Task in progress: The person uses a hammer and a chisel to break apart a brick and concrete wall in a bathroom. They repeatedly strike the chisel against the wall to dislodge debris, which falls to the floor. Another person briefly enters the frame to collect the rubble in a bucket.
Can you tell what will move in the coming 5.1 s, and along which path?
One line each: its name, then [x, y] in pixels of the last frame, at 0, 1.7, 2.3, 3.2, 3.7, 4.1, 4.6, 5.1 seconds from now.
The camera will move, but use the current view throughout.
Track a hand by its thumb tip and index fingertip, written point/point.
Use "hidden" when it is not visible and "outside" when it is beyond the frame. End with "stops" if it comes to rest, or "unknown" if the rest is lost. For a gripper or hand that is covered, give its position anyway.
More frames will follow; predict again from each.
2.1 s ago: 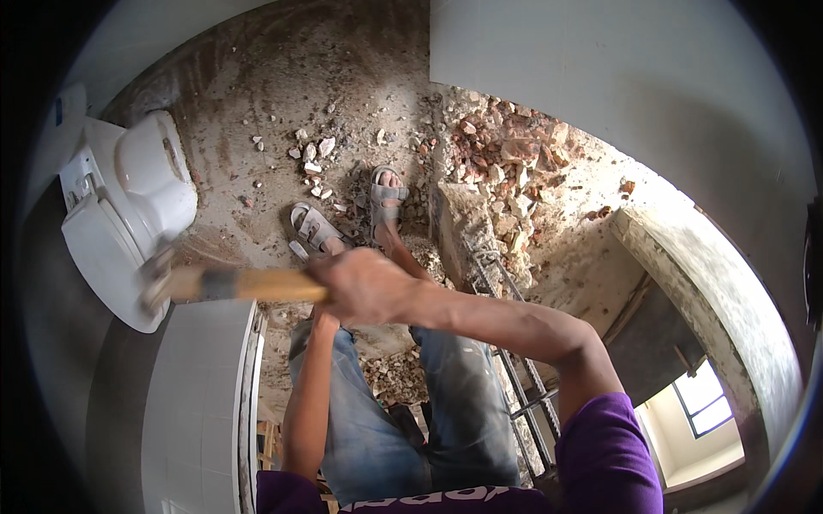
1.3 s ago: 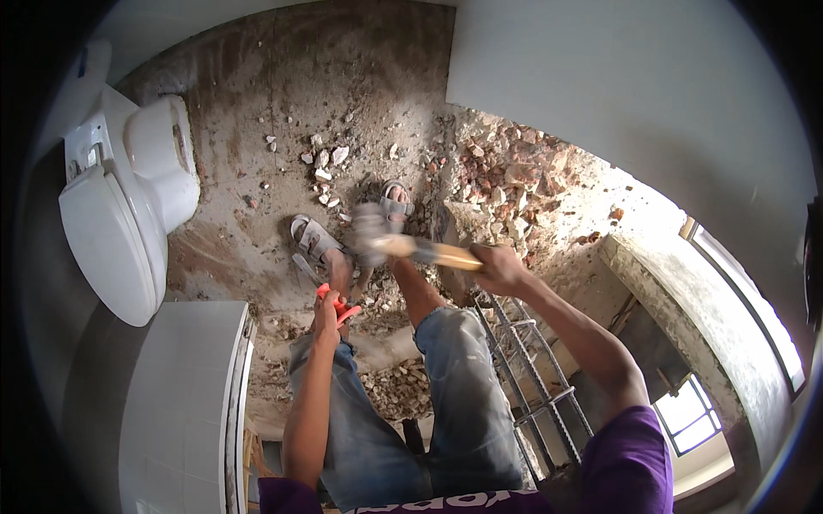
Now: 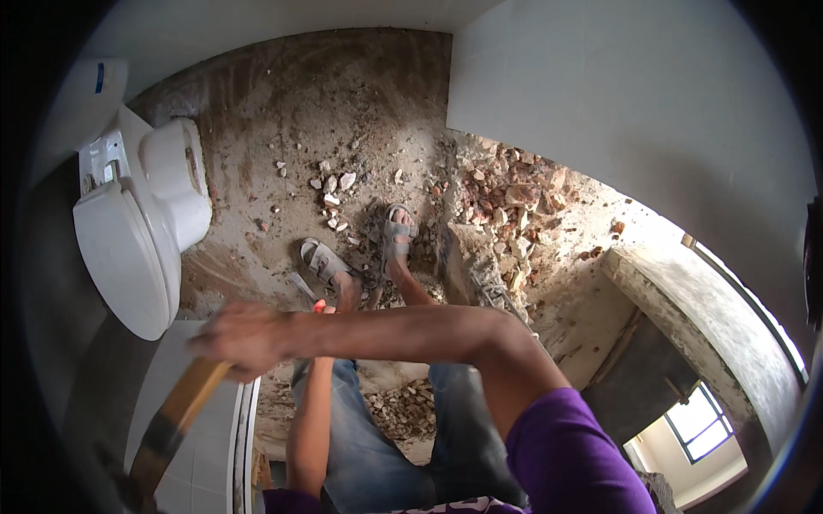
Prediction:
wooden-handled hammer: [177, 411] [233, 332] [430, 224] [400, 255] [358, 224] [357, 278] [439, 186] [420, 241]
chisel with orange grip: [315, 303] hidden [332, 305] [335, 308] [324, 288] [334, 307] [327, 289] [336, 302]
left hand: [322, 302]/[328, 307] [343, 312]/[344, 314] [346, 310]/[344, 311] [347, 312]/[344, 312] [338, 293]/[334, 295] [347, 312]/[345, 314] [341, 300]/[337, 297] [348, 310]/[346, 311]
right hand: [238, 366]/[224, 348] [325, 324]/[303, 303] [453, 267]/[453, 258] [434, 288]/[434, 276] [412, 230]/[387, 207] [410, 305]/[408, 299] [459, 217]/[443, 200] [468, 262]/[464, 250]

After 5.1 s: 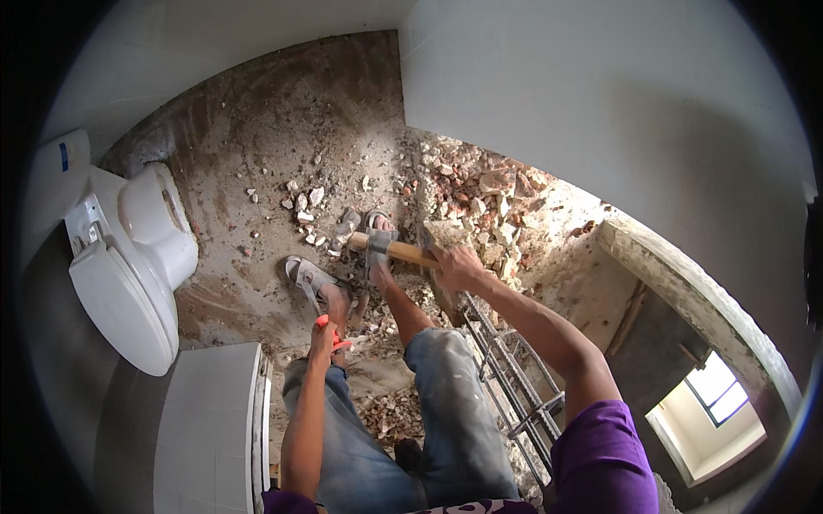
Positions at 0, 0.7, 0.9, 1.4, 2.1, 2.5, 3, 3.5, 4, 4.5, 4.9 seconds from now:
wooden-handled hammer: [392, 247] [487, 225] [412, 222] [265, 303] [364, 360] [353, 388] [344, 419] [317, 403] [324, 224] [444, 234] [345, 270]
chisel with orange grip: [321, 317] [324, 302] [312, 265] [192, 358] [165, 409] [201, 448] [207, 484] [175, 471] [228, 372] [253, 392] [251, 390]
left hand: [334, 324]/[333, 325] [335, 307]/[334, 307] [323, 277]/[313, 273] [207, 372]/[203, 369] [185, 423]/[182, 426] [221, 470]/[196, 457] [228, 508]/[195, 493] [190, 490]/[168, 471] [234, 383]/[228, 371] [261, 400]/[254, 386] [259, 397]/[251, 383]
right hand: [444, 261]/[438, 249] [488, 253]/[494, 255] [411, 258]/[415, 261] [259, 319]/[264, 317] [342, 397]/[356, 386] [343, 405]/[346, 403] [333, 456]/[346, 446] [317, 443]/[324, 425] [340, 267]/[363, 267] [460, 249]/[467, 245] [398, 277]/[409, 262]

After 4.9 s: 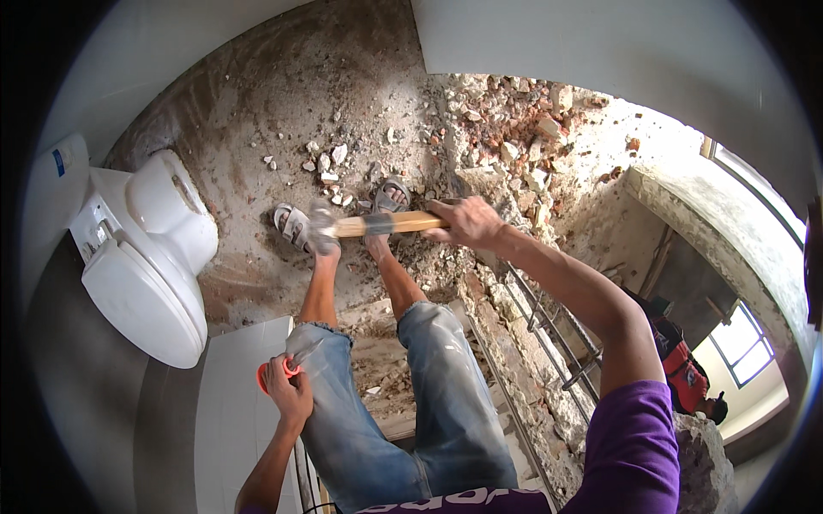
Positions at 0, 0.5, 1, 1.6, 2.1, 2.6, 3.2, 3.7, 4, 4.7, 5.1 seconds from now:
wooden-handled hammer: [382, 224] [413, 203] [496, 180] [320, 248] [363, 212] [491, 173] [204, 327] [294, 259] [420, 354] [411, 356] [384, 354]
chisel with orange grip: [291, 366] [288, 368] [289, 367] [290, 361] [291, 362] [291, 363] [301, 360] [308, 365] [308, 358] [289, 303] [290, 258]
left hand: [300, 373]/[289, 359] [297, 371]/[288, 360] [297, 370]/[289, 360] [296, 369]/[288, 355] [300, 368]/[292, 358] [299, 370]/[290, 359] [312, 365]/[303, 354] [325, 361]/[320, 357] [323, 357]/[317, 353] [295, 314]/[286, 303] [302, 284]/[277, 278]
right hand: [440, 225]/[449, 210] [453, 223]/[456, 214] [510, 197]/[517, 192] [401, 240]/[391, 218] [432, 235]/[406, 219] [516, 194]/[507, 186] [293, 300]/[279, 274] [302, 327]/[311, 328] [406, 383]/[417, 393] [401, 372]/[404, 379] [370, 370]/[371, 376]

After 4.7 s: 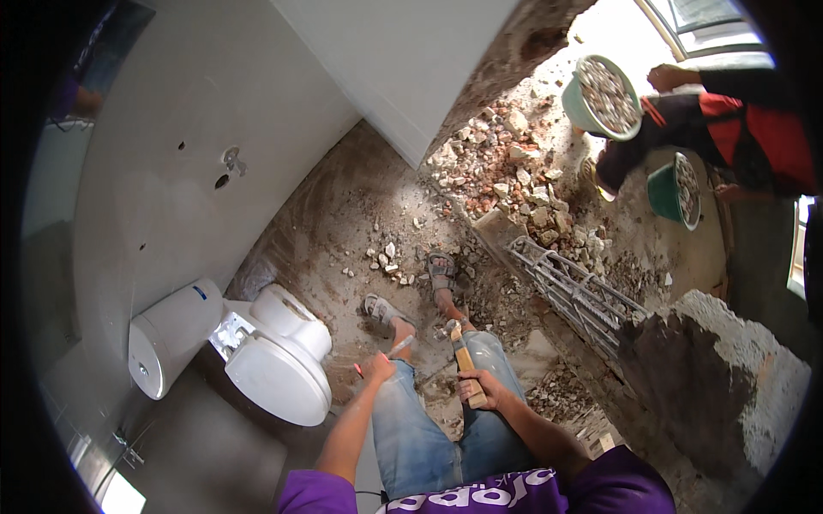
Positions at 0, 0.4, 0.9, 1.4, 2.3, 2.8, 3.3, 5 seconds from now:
wooden-handled hammer: [464, 360] [447, 365] [450, 372] [507, 415] [630, 490] hidden hidden hidden
chisel with orange grip: [385, 356] [367, 317] [264, 444] [266, 436] [493, 468] [472, 379] [305, 246] [370, 375]
left hand: [390, 362]/[382, 357] [378, 330]/[363, 332] [277, 440]/[277, 449] [276, 439]/[275, 438] [500, 485]/[474, 464] [468, 407]/[457, 381] [320, 245]/[312, 241] [403, 405]/[371, 396]
right hand: [461, 373]/[464, 378] [440, 380]/[442, 384] [435, 375]/[438, 384] [471, 396]/[469, 396] [573, 510]/[580, 500] unknown

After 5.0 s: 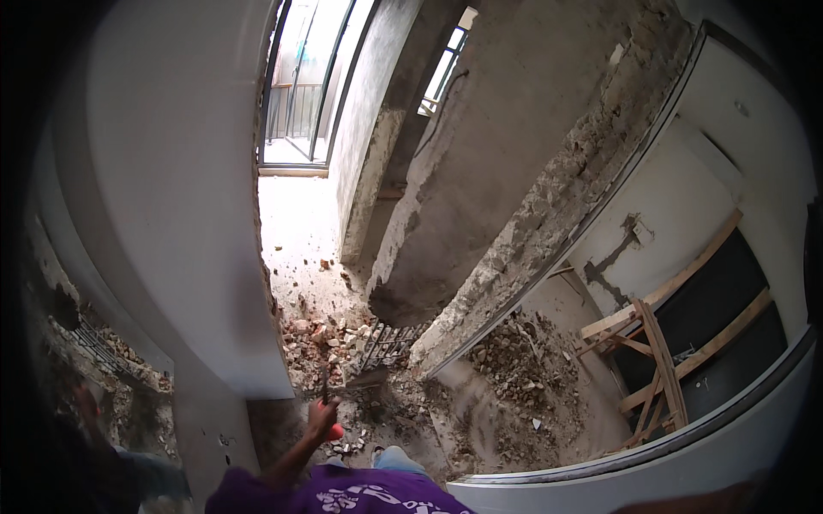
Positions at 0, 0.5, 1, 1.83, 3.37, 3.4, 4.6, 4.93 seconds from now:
wooden-handled hammer: hidden [504, 343] [438, 483] [744, 451] [530, 234] [540, 253] [532, 187] [635, 253]
chisel with orange grip: [324, 401] [313, 428] [435, 421] [316, 429] [339, 407] [329, 406] [298, 406] [282, 431]
left hand: [340, 398]/[335, 410] [324, 422]/[321, 436] [443, 430]/[433, 428] [332, 432]/[324, 441] [348, 406]/[343, 418] [341, 405]/[336, 416] [312, 406]/[303, 422] [297, 426]/[290, 442]

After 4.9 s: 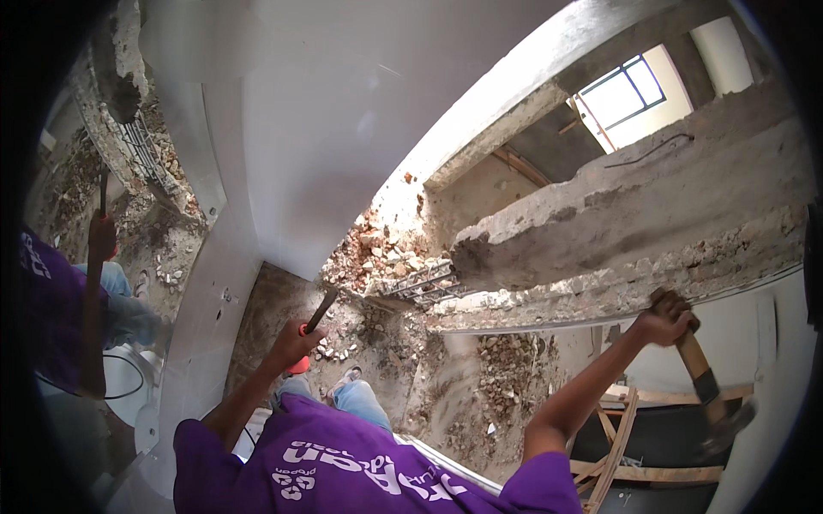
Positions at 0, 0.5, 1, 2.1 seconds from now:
wooden-handled hammer: [698, 370] [652, 265] hidden [577, 231]
chisel with orange grip: [309, 329] [306, 335] [305, 340] [320, 351]
left hand: [328, 331]/[310, 343] [323, 342]/[305, 351] [321, 346]/[307, 358] [339, 356]/[321, 366]
right hand: [675, 296]/[671, 293] [612, 255]/[614, 248] [594, 241]/[589, 234] [532, 246]/[531, 245]

